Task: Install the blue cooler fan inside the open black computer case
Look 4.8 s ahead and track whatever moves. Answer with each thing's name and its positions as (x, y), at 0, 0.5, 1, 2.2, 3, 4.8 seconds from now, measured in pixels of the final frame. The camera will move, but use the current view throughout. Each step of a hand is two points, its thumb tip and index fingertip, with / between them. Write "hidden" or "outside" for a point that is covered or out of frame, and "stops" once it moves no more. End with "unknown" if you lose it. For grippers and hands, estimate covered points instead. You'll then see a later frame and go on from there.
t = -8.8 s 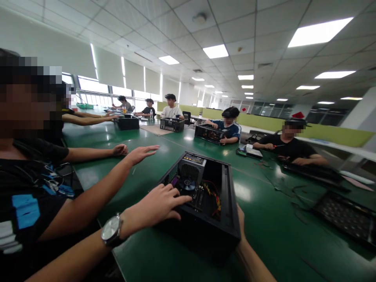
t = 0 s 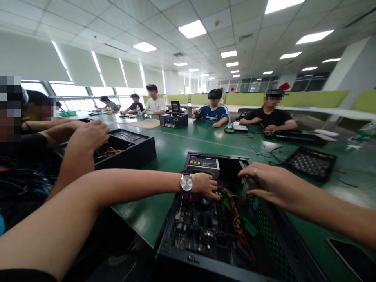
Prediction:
black computer case with green clips: (226, 219) (224, 214) (165, 169) (126, 153) stops
black computer case with light blue fan: (173, 120) (173, 120) (173, 120) (173, 120) (173, 120) (217, 181)
left hand: (198, 194)/(214, 201) (193, 194)/(218, 199) (185, 211)/(199, 184) (215, 196)/(220, 192) (210, 189)/(217, 184) (230, 201)/(230, 190)

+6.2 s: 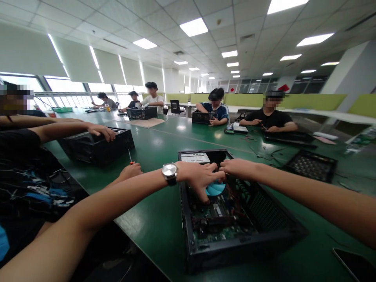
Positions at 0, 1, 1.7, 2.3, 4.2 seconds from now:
black computer case with gold-labelled power supply: (203, 118) (203, 118) (203, 118) (203, 118) (193, 210)
black computer case with light blue fan: (229, 208) (222, 202) (120, 154) stops
left hand: (208, 202)/(223, 179) (219, 263)/(247, 233) (196, 191)/(205, 175) (206, 186)/(211, 181) (187, 201)/(203, 187)

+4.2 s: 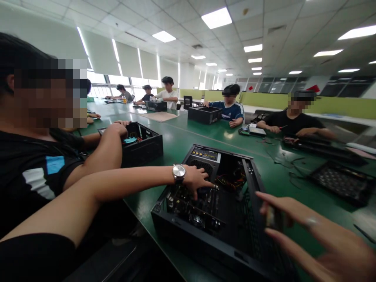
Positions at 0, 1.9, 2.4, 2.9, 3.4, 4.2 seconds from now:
black computer case with gold-labelled power supply: (214, 208) (224, 211) (174, 167) (143, 140) stops
left hand: (198, 197)/(216, 186) (219, 201)/(237, 179) (227, 237)/(248, 205) (227, 198)/(235, 190) (237, 206)/(246, 201) (232, 197)/(238, 194)

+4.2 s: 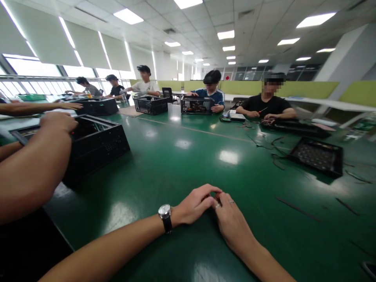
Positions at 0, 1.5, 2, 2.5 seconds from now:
black computer case with red card and drive cage: (197, 105) (183, 129) (203, 179) (206, 233)
left hand: (215, 199)/(223, 193) (181, 128)/(179, 124) (236, 217)/(215, 207) (182, 205)/(204, 188)

